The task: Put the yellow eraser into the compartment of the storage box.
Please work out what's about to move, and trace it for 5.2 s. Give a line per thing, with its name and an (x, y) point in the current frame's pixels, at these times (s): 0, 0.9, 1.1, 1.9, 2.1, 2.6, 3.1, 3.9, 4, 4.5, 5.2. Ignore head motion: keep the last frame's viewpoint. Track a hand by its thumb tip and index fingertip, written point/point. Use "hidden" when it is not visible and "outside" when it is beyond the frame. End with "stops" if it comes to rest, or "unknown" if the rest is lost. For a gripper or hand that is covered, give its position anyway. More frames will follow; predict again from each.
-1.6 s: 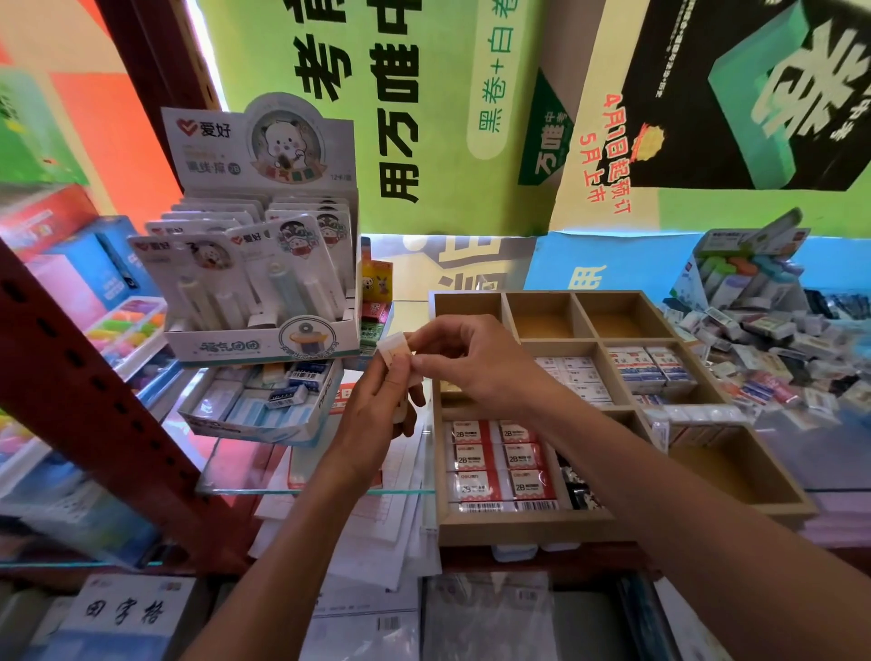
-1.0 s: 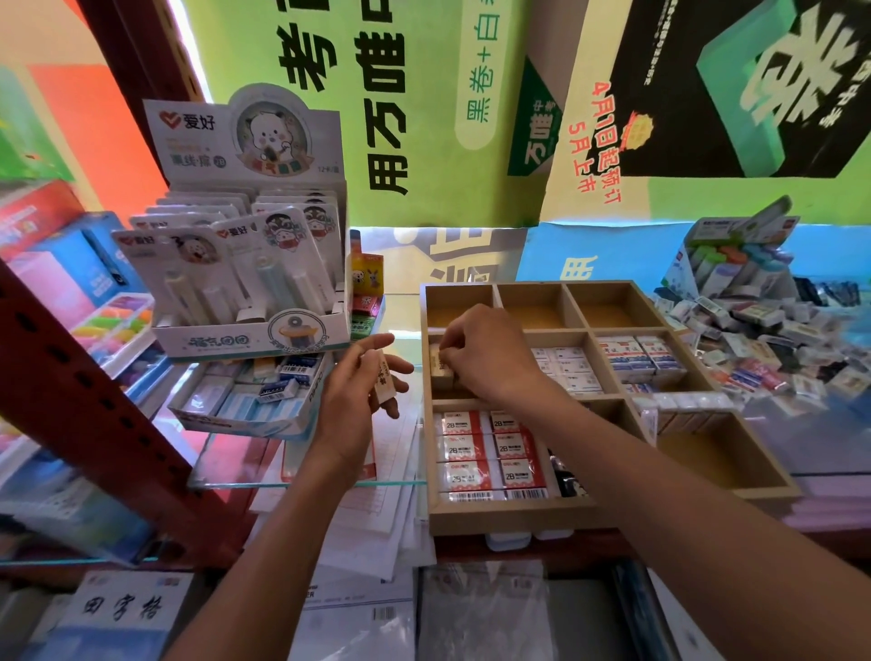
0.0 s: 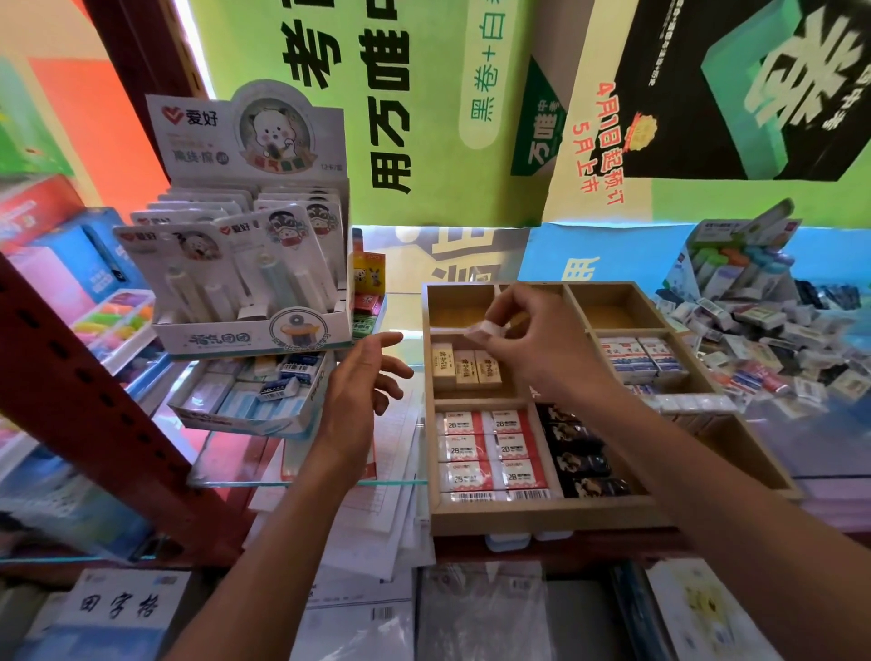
yellow eraser: (483, 333) (467, 361) stops
yellow eraser: hidden hidden hidden (852, 390) outside outside outside outside outside (575, 349) (494, 362)
yellow eraser: hidden hidden hidden hidden hidden hidden hidden (818, 325) (786, 317) (441, 327) (412, 341)
yellow eraser: hidden hidden hidden hidden hidden hidden hidden (837, 362) (792, 357) (635, 361) (378, 366)
left hand: (372, 336)/(405, 335) (409, 336)/(425, 339) (547, 312)/(556, 306) (827, 423)/(829, 419) (808, 424)/(816, 400) (834, 420)/(850, 368) (817, 418)/(852, 374) (847, 335)/(838, 315) (807, 331)/(801, 318) (451, 333)/(455, 321) (425, 341)/(415, 334)
right hand: (472, 332)/(485, 322) (619, 385)/(623, 389) (788, 427)/(794, 433) (844, 395)/(854, 387) outside outside outside outside outside (565, 381)/(565, 334) (481, 369)/(475, 347)

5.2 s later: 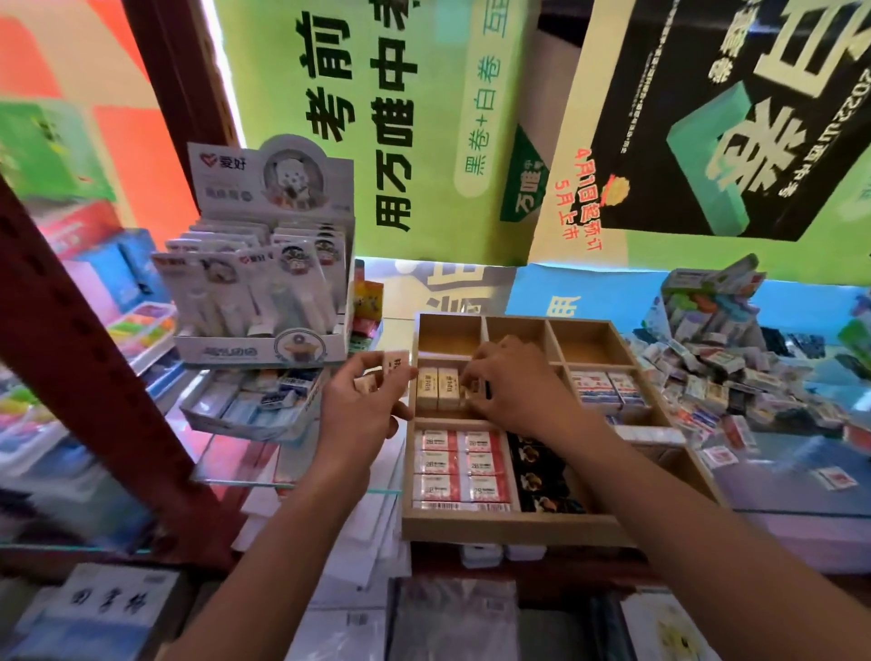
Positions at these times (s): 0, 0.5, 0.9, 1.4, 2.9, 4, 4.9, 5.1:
yellow eraser: (396, 364) (427, 357) (465, 362) (475, 351) (469, 383) hidden (468, 384) (468, 384)
yellow eraser: (365, 384) (391, 373) (428, 373) (416, 368) hidden (436, 372) (427, 376) (427, 376)
left hand: (408, 365)/(399, 358) (440, 360)/(428, 347) (472, 364)/(461, 352) (460, 363)/(466, 359) (453, 382)/(459, 366) (421, 382)/(415, 370) (445, 382)/(430, 356) (558, 383)/(553, 363)
right hand: (460, 392)/(457, 373) (477, 391)/(460, 371) (475, 356)/(468, 337) (493, 369)/(471, 334) (476, 379)/(476, 373) (441, 361)/(445, 348) (494, 366)/(481, 358) (650, 388)/(635, 380)

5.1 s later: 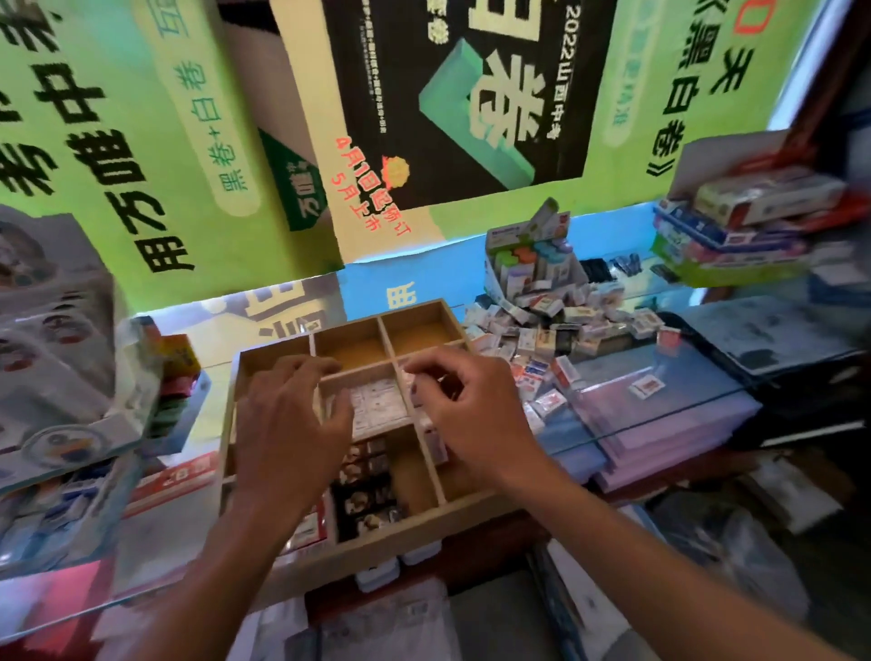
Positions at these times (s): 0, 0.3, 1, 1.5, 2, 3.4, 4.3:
yellow eraser: hidden hidden hidden hidden hidden (612, 341) (433, 437)
yellow eraser: hidden hidden hidden hidden hidden (551, 327) (338, 413)
yellow eraser: hidden hidden hidden hidden hidden (542, 354) (362, 456)
left hand: (355, 393)/(349, 372) (533, 361)/(532, 351) (558, 339)/(555, 335) (594, 328)/(592, 339) (577, 338)/(575, 324) (557, 314)/(572, 320) (389, 390)/(402, 393)
right hand: (433, 371)/(417, 368) (617, 353)/(600, 339) (608, 350)/(619, 349) (650, 340)/(647, 332) (622, 337)/(611, 333) (610, 335)/(612, 334) (378, 415)/(377, 410)

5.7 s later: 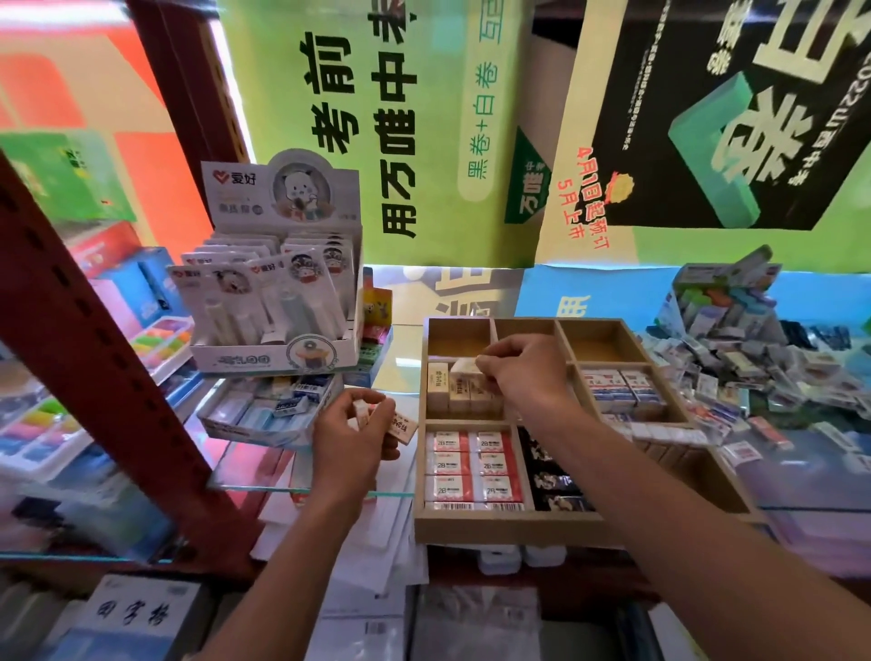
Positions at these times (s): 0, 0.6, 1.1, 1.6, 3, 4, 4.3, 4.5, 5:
yellow eraser: (468, 368) (458, 380) hidden hidden (483, 379) stops
yellow eraser: (400, 427) (401, 427) (454, 365) (460, 374) stops
yellow eraser: (363, 412) (360, 412) (386, 373) hidden (507, 371) (497, 367) (499, 375) (498, 374) (510, 378)
yellow eraser: hidden hidden hidden hidden (443, 408) hidden hidden hidden (439, 390)
left hand: (387, 400)/(383, 399) (387, 400)/(383, 398) (420, 358)/(417, 356) (454, 365)/(452, 346) (440, 381)/(459, 355) stops
right hand: (478, 355)/(476, 353) (446, 389)/(453, 366) (459, 375)/(466, 359) (476, 359)/(474, 361) (509, 358)/(509, 345) (482, 376)/(478, 355) (489, 397)/(485, 359) (490, 397)/(487, 358) (507, 392)/(500, 357)

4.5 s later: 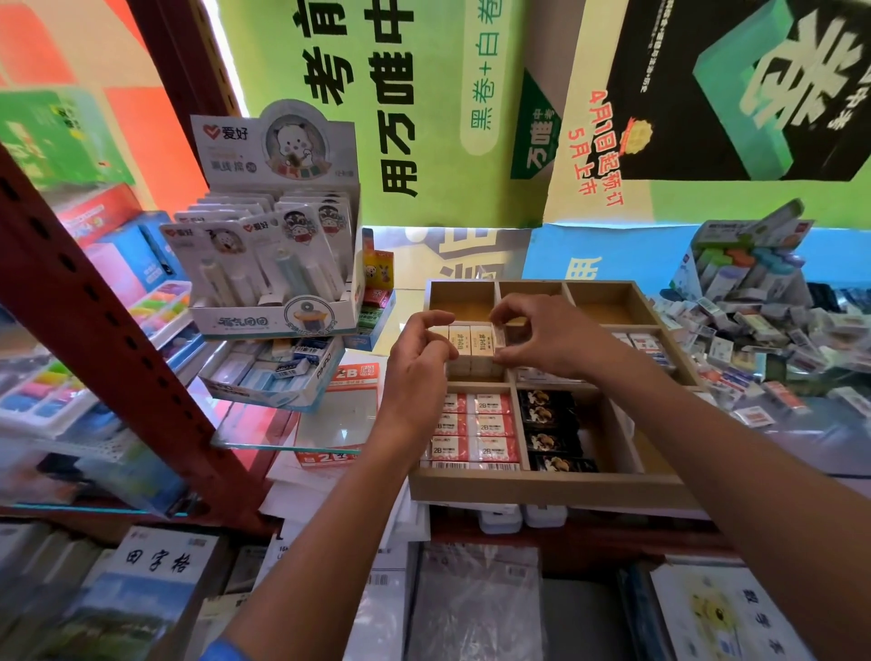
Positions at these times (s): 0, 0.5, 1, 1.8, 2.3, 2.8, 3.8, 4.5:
yellow eraser: hidden (437, 351) (444, 359) (451, 351) (445, 360) (456, 366) stops
left hand: (441, 340)/(457, 317) (442, 341)/(455, 317) (442, 338)/(453, 314) (444, 340)/(430, 330) (447, 353)/(452, 338) (453, 359)/(452, 347) (456, 369)/(447, 338) (476, 368)/(454, 334)
right hand: (490, 360)/(488, 320) (507, 355)/(500, 319) (503, 321)/(499, 301) (490, 329)/(497, 315) (496, 326)/(504, 310) (497, 328)/(505, 312) stops

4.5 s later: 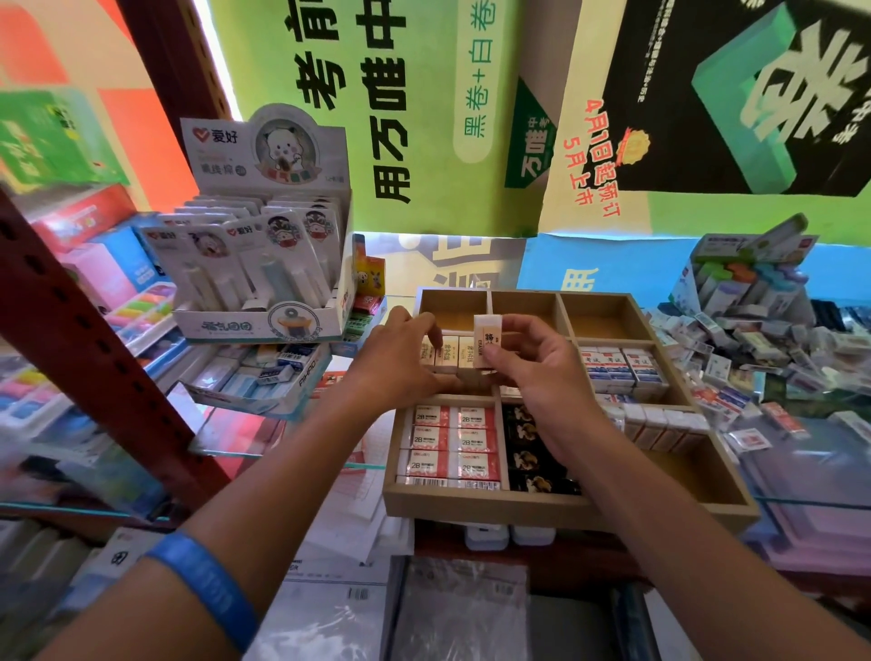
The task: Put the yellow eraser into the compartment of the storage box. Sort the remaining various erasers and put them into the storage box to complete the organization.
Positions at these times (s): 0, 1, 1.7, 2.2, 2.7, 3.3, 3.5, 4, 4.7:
yellow eraser: (487, 339) (485, 363) (478, 361) (441, 379) (431, 385) stops
yellow eraser: (444, 380) (426, 389) (426, 389) (426, 389) hidden hidden hidden hidden hidden
left hand: (462, 380)/(441, 344) (416, 374)/(421, 364) (379, 390)/(389, 380) (380, 406)/(388, 395) (380, 410)/(389, 394) (382, 407)/(389, 393) (379, 403)/(389, 389) (377, 400)/(389, 391) (709, 407)/(708, 396)
right hand: (487, 343)/(490, 319) (475, 361)/(480, 348) (484, 357)/(477, 341) (436, 367)/(458, 349) (438, 360)/(445, 373) (559, 355)/(542, 355) (500, 380)/(494, 370) (445, 388)/(458, 367) (818, 430)/(799, 408)

